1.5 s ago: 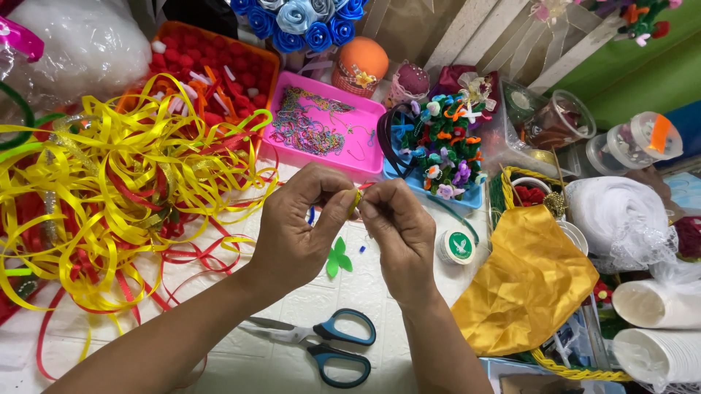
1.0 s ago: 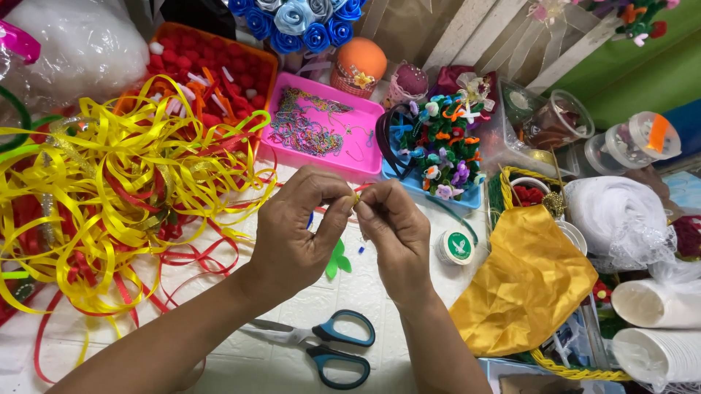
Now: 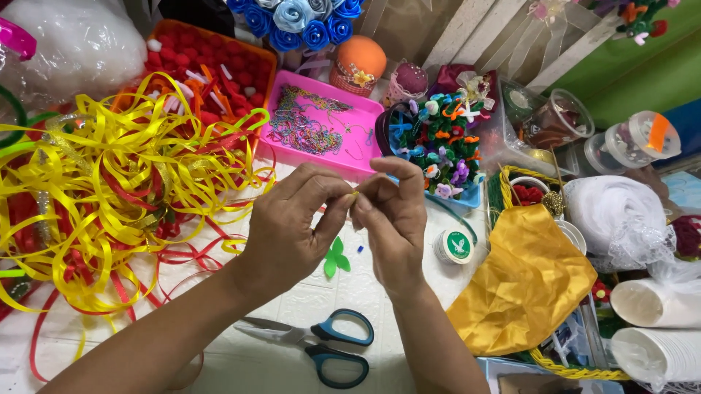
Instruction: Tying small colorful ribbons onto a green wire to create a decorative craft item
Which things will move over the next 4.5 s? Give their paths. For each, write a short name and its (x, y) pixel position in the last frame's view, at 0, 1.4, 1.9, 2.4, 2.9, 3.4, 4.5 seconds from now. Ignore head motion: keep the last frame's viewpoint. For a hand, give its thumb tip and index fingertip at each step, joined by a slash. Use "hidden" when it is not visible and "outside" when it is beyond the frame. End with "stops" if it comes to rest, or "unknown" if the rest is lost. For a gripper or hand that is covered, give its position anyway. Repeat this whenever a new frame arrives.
short yellow ribbon strip: (354, 198) hidden hidden (331, 204) (343, 217) (350, 217) (351, 201)
left hand: (349, 193)/(350, 195) (282, 145)/(282, 147) (275, 143)/(275, 145) (335, 184)/(326, 198) (349, 197)/(350, 206) (348, 199)/(354, 211) (348, 198)/(356, 202)

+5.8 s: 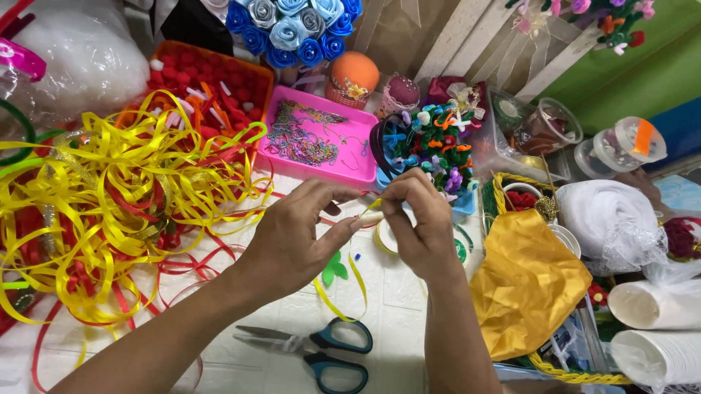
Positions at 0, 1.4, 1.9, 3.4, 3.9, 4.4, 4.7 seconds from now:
short yellow ribbon strip: (356, 274) (333, 261) (337, 263) (330, 266) (327, 264) (318, 273) (315, 271)
sewing needle with white thread: hidden hidden hidden hidden (381, 202) (13, 3) hidden
left hand: (362, 222)/(359, 198) (345, 203)/(358, 204) (350, 212)/(360, 213) (357, 215)/(364, 215) (353, 206)/(360, 217) (350, 214)/(354, 209) (342, 205)/(346, 208)
right hand: (390, 198)/(389, 205) (375, 204)/(358, 187) (372, 209)/(355, 205) (372, 202)/(361, 208) (362, 206)/(357, 205) (381, 197)/(366, 209) (370, 201)/(367, 193)

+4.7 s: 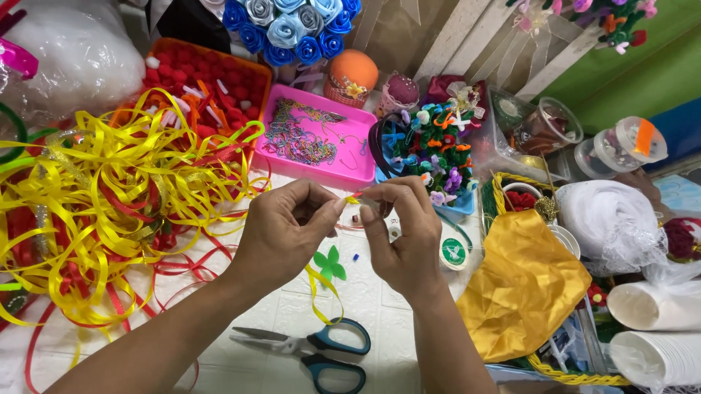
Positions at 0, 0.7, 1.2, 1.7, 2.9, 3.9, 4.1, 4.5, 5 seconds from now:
short yellow ribbon strip: (312, 273) (302, 291) (316, 238) (299, 295) (313, 269) (302, 283) (296, 291) (288, 302) (298, 289)
left hand: (339, 205)/(343, 209) (339, 210)/(339, 218) (346, 220)/(343, 227) (343, 215)/(351, 213) (345, 213)/(360, 207) (362, 231)/(371, 212) (364, 235)/(372, 213) (357, 223)/(369, 212) (347, 214)/(362, 203)
right hand: (368, 202)/(364, 193) (380, 198)/(363, 201) (369, 207)/(361, 211) (369, 212)/(358, 218) (396, 198)/(399, 213) (398, 201)/(405, 215) stops

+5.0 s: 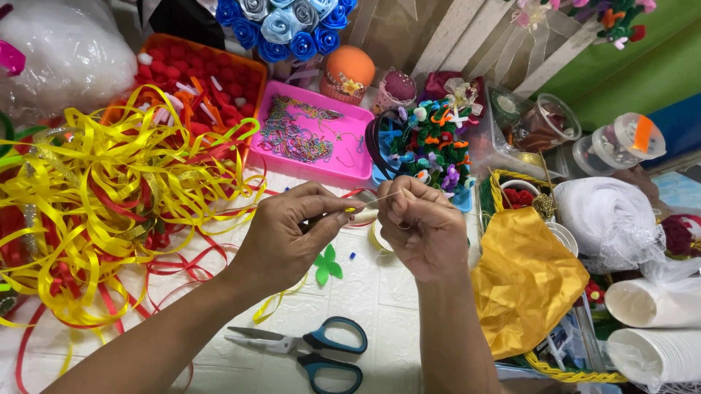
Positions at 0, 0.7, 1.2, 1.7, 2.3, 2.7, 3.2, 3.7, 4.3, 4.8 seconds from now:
short yellow ribbon strip: (294, 289) (272, 313) (286, 305) (296, 285) (296, 294) (294, 297) (298, 295) (322, 257) (314, 287) (298, 297)
sewing needle with white thread: (378, 199) (359, 206) hidden hidden hidden hidden hidden hidden hidden hidden
left hand: (344, 212)/(359, 201) (345, 217)/(360, 210) (338, 214)/(355, 213) (336, 209)/(351, 204) (340, 214)/(352, 196) (338, 209)/(345, 204) (337, 207)/(348, 202) (332, 192)/(343, 186) (318, 237)/(328, 233) (299, 269)/(307, 264)
right hand: (400, 197)/(401, 209) (358, 214)/(353, 208) (361, 211)/(352, 219) (354, 211)/(343, 203) (362, 199)/(353, 211) (358, 202)/(350, 209) (353, 210)/(346, 208) (357, 212)/(339, 190) (341, 229)/(325, 222) (312, 269)/(305, 268)

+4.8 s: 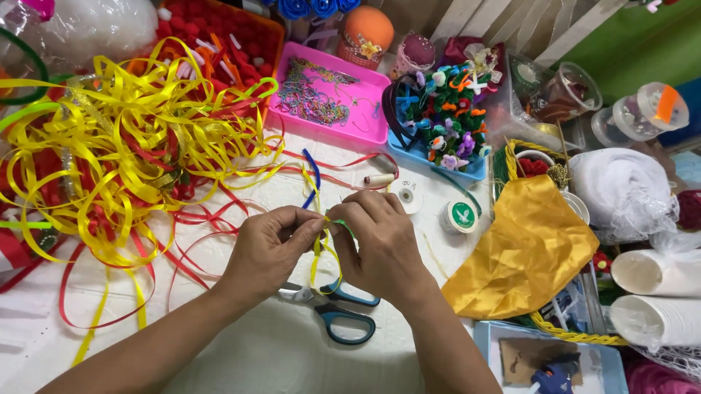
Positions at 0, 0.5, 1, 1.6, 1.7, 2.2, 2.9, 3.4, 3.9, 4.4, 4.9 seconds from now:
short yellow ribbon strip: (318, 250) (316, 246) (316, 244) (313, 247) (313, 247) (314, 247) (300, 240) (313, 243) (312, 246) (322, 238) (313, 249)
left hand: (318, 225)/(324, 222) (315, 226)/(319, 225) (309, 227)/(313, 228) (306, 224)/(311, 226) (308, 225)/(313, 224) (308, 224)/(313, 225) (297, 204)/(304, 213) (314, 224)/(322, 236) (317, 229)/(322, 242) (306, 219)/(312, 227) (307, 217)/(310, 227)
right hand: (333, 221)/(326, 219) (328, 216)/(324, 224) (322, 219)/(319, 223) (321, 218)/(318, 220) (322, 218)/(319, 221) (320, 220)/(319, 222) (312, 223)/(298, 204) (311, 231)/(305, 216) (315, 234)/(320, 229) (323, 216)/(317, 210) (318, 221)/(313, 222)

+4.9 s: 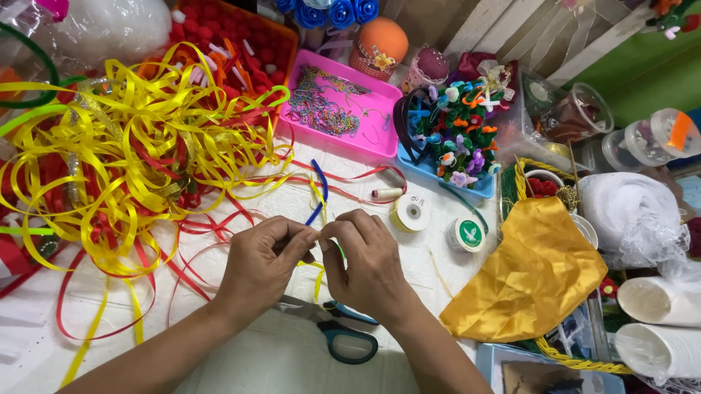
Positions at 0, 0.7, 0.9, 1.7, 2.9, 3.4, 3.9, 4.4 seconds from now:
short yellow ribbon strip: (319, 265) (326, 262) (327, 264) (319, 262) (335, 246) (359, 243) (355, 237) (349, 234)
left hand: (314, 231)/(316, 241) (313, 235)/(323, 230) (314, 239)/(323, 229) (315, 240)/(319, 235) (343, 191)/(349, 187) (379, 189)/(384, 185) (375, 187)/(380, 186) (366, 179)/(371, 178)
right hand: (325, 236)/(320, 238) (328, 234)/(329, 237) (330, 234)/(336, 240) (329, 238)/(330, 242) (414, 182)/(396, 170) (394, 192)/(431, 120) (382, 194)/(390, 147) (383, 193)/(374, 184)

